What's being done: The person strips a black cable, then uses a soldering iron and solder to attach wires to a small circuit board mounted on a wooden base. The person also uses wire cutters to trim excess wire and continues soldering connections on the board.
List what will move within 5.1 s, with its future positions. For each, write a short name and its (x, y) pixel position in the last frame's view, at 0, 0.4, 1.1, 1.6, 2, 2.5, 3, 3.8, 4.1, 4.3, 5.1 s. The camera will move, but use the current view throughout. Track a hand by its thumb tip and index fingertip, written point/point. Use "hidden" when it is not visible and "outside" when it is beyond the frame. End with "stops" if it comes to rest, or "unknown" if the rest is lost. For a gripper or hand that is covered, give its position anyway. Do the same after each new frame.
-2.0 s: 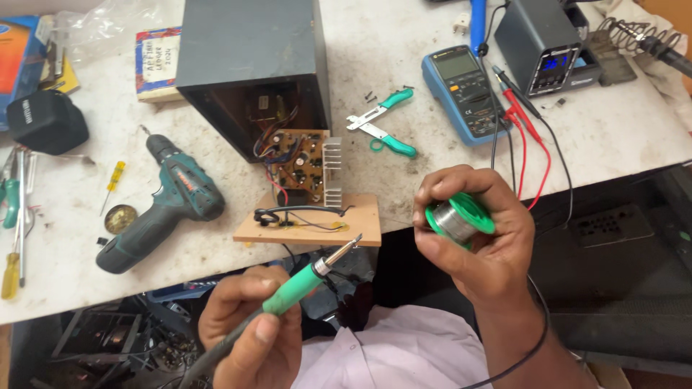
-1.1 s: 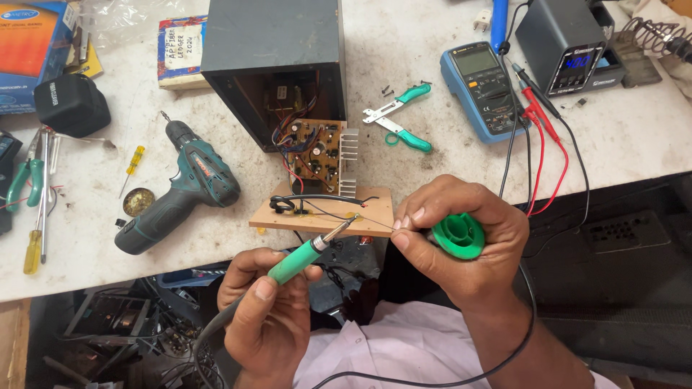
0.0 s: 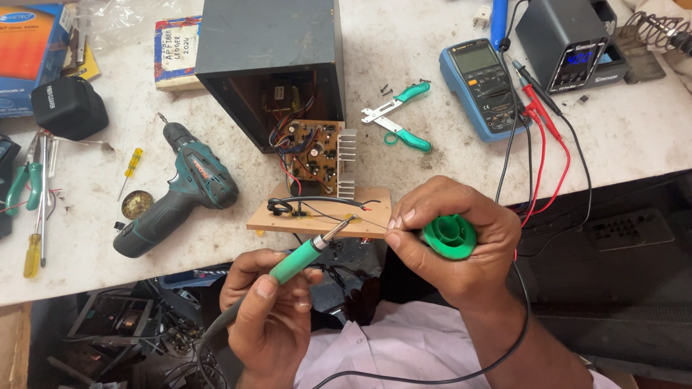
green-handled soldering iron: (295, 263) (299, 262) (235, 238) (203, 222) (200, 211) (193, 219) (208, 270) (263, 242) (256, 246) (259, 246) (266, 239)
green solder spool: (449, 236) (450, 234) (443, 144) (428, 144) stops
wooden panel with circuit board: (320, 204) (320, 204) (320, 204) (320, 204) (310, 215) (308, 212) (319, 213) stops
left hand: (265, 281)/(280, 255) (268, 283)/(281, 255) (219, 289)/(214, 252) (274, 237)/(238, 223) (271, 229)/(231, 211) (241, 242)/(220, 224) (202, 298)/(181, 283) (252, 255)/(239, 240) (250, 261)/(235, 248) (251, 259)/(238, 247) (262, 255)/(249, 239)
right hand: (394, 235)/(413, 227) (396, 232)/(416, 224) (428, 155)/(435, 124) (374, 210)/(366, 186) (314, 203)/(302, 192) (295, 192)/(287, 180) (307, 192)/(295, 187) (309, 195)/(284, 190) stops

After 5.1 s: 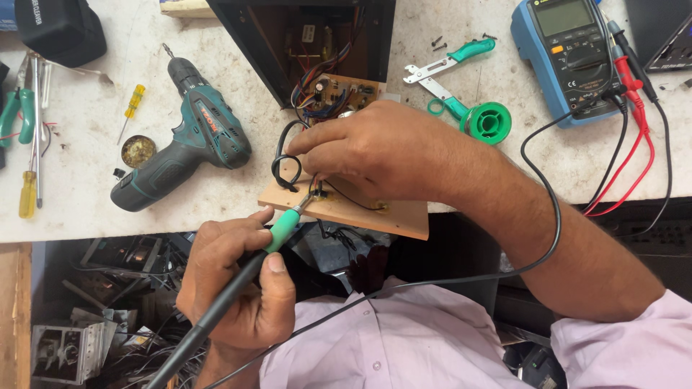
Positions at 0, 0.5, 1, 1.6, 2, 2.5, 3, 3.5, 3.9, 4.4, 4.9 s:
green-handled soldering iron: (281, 231) (286, 232) (291, 233) (294, 233) (281, 256) (218, 225) (234, 193) (227, 187) (224, 184) stops
left hand: (274, 250)/(259, 229) (283, 250)/(265, 233) (287, 251)/(269, 235) (293, 251)/(275, 235) (275, 277)/(256, 263) (258, 270)/(230, 233) (293, 216)/(263, 194) (284, 212)/(254, 187) (281, 212)/(250, 184) (281, 211)/(248, 186) (279, 207)/(247, 187)
right hand: (331, 178)/(312, 168) (330, 177)/(311, 170) (328, 179)/(316, 169) (326, 178)/(316, 167) (330, 178)/(318, 169) (328, 179)/(318, 170) (331, 176)/(318, 167) (334, 172)/(312, 165) (342, 173)/(321, 162) (320, 177)/(313, 169) (315, 178)/(310, 170)

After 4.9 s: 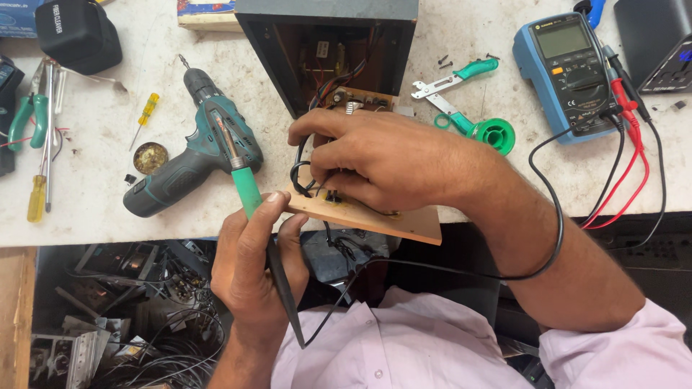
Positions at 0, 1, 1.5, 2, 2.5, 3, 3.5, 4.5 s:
green-handled soldering iron: (249, 191) (230, 194) (227, 123) (214, 143) (307, 183) (306, 179) (291, 159) (273, 163)
green-handled wire stripper: (442, 92) (442, 92) (442, 92) (442, 92) (442, 92) (442, 92) (443, 92) outside
left hand: (300, 214)/(275, 194) (296, 218)/(255, 193) (298, 163)/(271, 143) (283, 179)/(255, 151) (333, 217)/(340, 205) (314, 214)/(339, 208) (332, 207)/(331, 203) (343, 209)/(320, 202)
right hand: (334, 187)/(329, 179) (465, 279)/(473, 274) (498, 307)/(485, 290) (345, 188)/(324, 181) (344, 177)/(332, 159) (471, 100)/(474, 49) (463, 137)/(454, 82) outside

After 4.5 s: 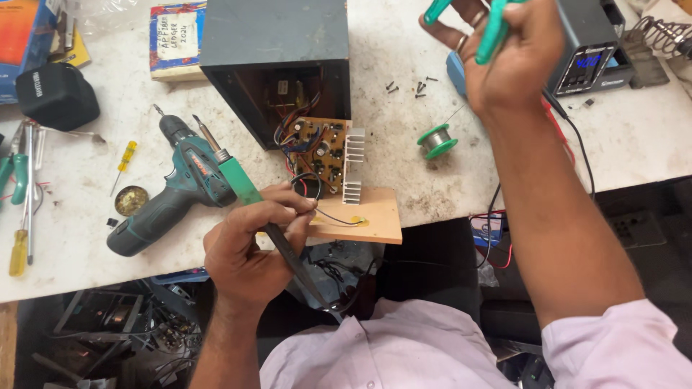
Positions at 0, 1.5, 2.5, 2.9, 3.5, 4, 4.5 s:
green-handled soldering iron: (241, 182) (223, 173) (165, 231) (47, 177) outside (162, 195) (210, 208)
green-handled wire stripper: (467, 13) (343, 203) (417, 89) (420, 78) stops
small round flux tin: (131, 200) (131, 200) (131, 200) (131, 200) (110, 179) (260, 201) (273, 201)
left hand: (307, 216)/(284, 210) (297, 211)/(266, 204) (252, 235)/(210, 246) (107, 216)/(83, 195) (124, 207)/(57, 178) (272, 218)/(219, 212) (274, 233)/(255, 217)
right hand: (503, 6)/outside (352, 216)/(346, 194) (369, 104)/(383, 85) (296, 218)/(279, 196) (288, 201)/(286, 188) (296, 206)/(292, 201) (296, 203)/(296, 203)

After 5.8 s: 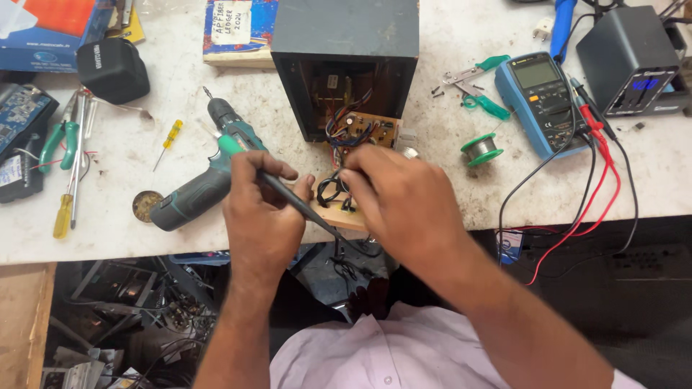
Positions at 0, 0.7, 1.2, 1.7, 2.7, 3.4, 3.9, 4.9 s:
green-handled soldering iron: (235, 150) (259, 101) (239, 110) (259, 106) (232, 124) (219, 126) (218, 127) (234, 118)
left hand: (310, 178)/(273, 166) (308, 154)/(283, 130) (309, 145)/(276, 136) (317, 148)/(285, 132) (276, 153)/(253, 151) (285, 165)/(248, 152) (273, 157)/(250, 146) (295, 150)/(265, 139)
right hand: (344, 176)/(354, 173) (336, 167)/(342, 160) (339, 169)/(346, 164) (337, 170)/(345, 164) (317, 171)/(325, 164) (312, 174)/(328, 172) (298, 171)/(307, 167) (308, 140)/(310, 137)

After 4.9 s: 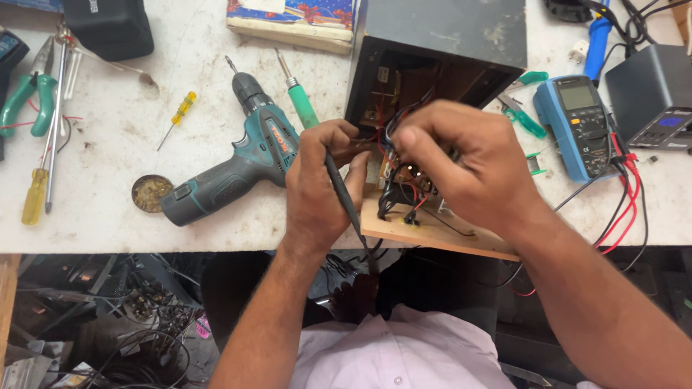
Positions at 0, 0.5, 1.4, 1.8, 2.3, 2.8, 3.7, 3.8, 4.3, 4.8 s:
green-handled soldering iron: (304, 108) (304, 113) (332, 108) (343, 141) (320, 137) (312, 154) (306, 137) (307, 133) (317, 132) (318, 155)
wooden panel with circuit board: (430, 224) (430, 224) (429, 222) (437, 251) stops
left hand: (366, 153)/(341, 138) (352, 143)/(340, 143) (372, 142)/(360, 148) (375, 157)/(368, 161) (365, 153)/(350, 162) (386, 186)/(351, 183) (380, 170)/(349, 162) (382, 169)/(352, 160) (381, 170)/(353, 161) (376, 186)/(357, 181)
right hand: (403, 148)/(403, 144) (500, 206)/(478, 168) (462, 270)/(417, 233) (404, 162)/(391, 144) (378, 141)/(369, 137) (385, 142)/(373, 135) (390, 137)/(373, 140) (394, 143)/(381, 144) stops

